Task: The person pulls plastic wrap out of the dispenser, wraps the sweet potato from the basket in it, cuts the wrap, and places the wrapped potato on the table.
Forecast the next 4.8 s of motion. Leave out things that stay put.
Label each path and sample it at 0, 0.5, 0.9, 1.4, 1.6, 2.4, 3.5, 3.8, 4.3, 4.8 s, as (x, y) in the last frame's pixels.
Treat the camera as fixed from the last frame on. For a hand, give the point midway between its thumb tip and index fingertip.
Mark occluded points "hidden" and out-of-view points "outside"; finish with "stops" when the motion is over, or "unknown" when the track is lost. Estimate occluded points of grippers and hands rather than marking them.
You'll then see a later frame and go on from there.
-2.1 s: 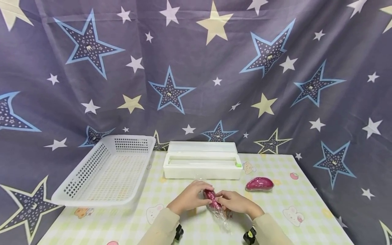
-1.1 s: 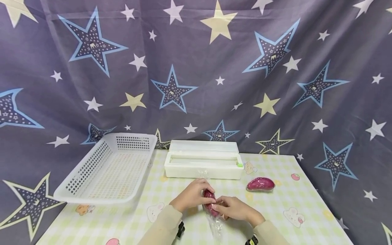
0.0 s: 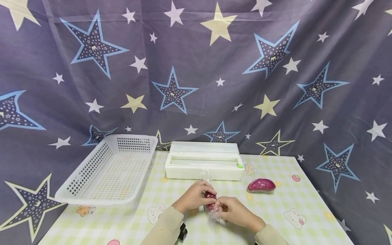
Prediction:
left hand: (211, 197) (211, 195) (210, 206) (212, 203) (211, 202) (211, 198) (210, 195) (209, 196) (208, 195) (209, 193)
right hand: (212, 212) (212, 209) (213, 209) (213, 207) (213, 207) (211, 200) stops

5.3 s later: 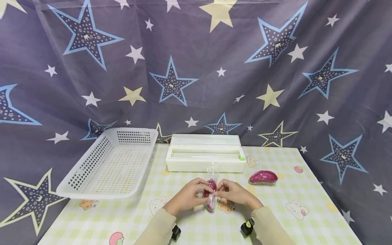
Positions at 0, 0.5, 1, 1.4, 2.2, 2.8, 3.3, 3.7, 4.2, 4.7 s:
left hand: (206, 195) (205, 197) (205, 197) (205, 196) (204, 187) (204, 190) (204, 194) (205, 195) (206, 193) (204, 190)
right hand: (211, 189) (207, 181) (205, 179) (208, 175) (205, 180) (205, 180) (206, 181) (207, 182) (208, 187) (208, 191)

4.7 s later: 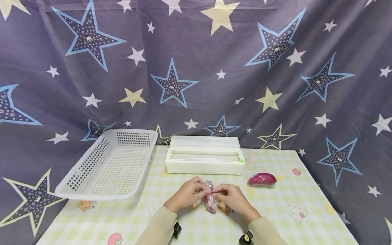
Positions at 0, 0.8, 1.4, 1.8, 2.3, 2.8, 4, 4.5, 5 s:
purple sweet potato in plastic wrap: (210, 198) (210, 196) (211, 190) (211, 188) (210, 185) (216, 183) (257, 191) (265, 191) (266, 191)
left hand: (204, 191) (203, 189) (202, 188) (204, 189) (204, 185) (206, 181) (241, 189) (248, 189) (252, 190)
right hand: (207, 192) (204, 193) (210, 187) (211, 184) (212, 183) (217, 183) (255, 190) (265, 191) (270, 187)

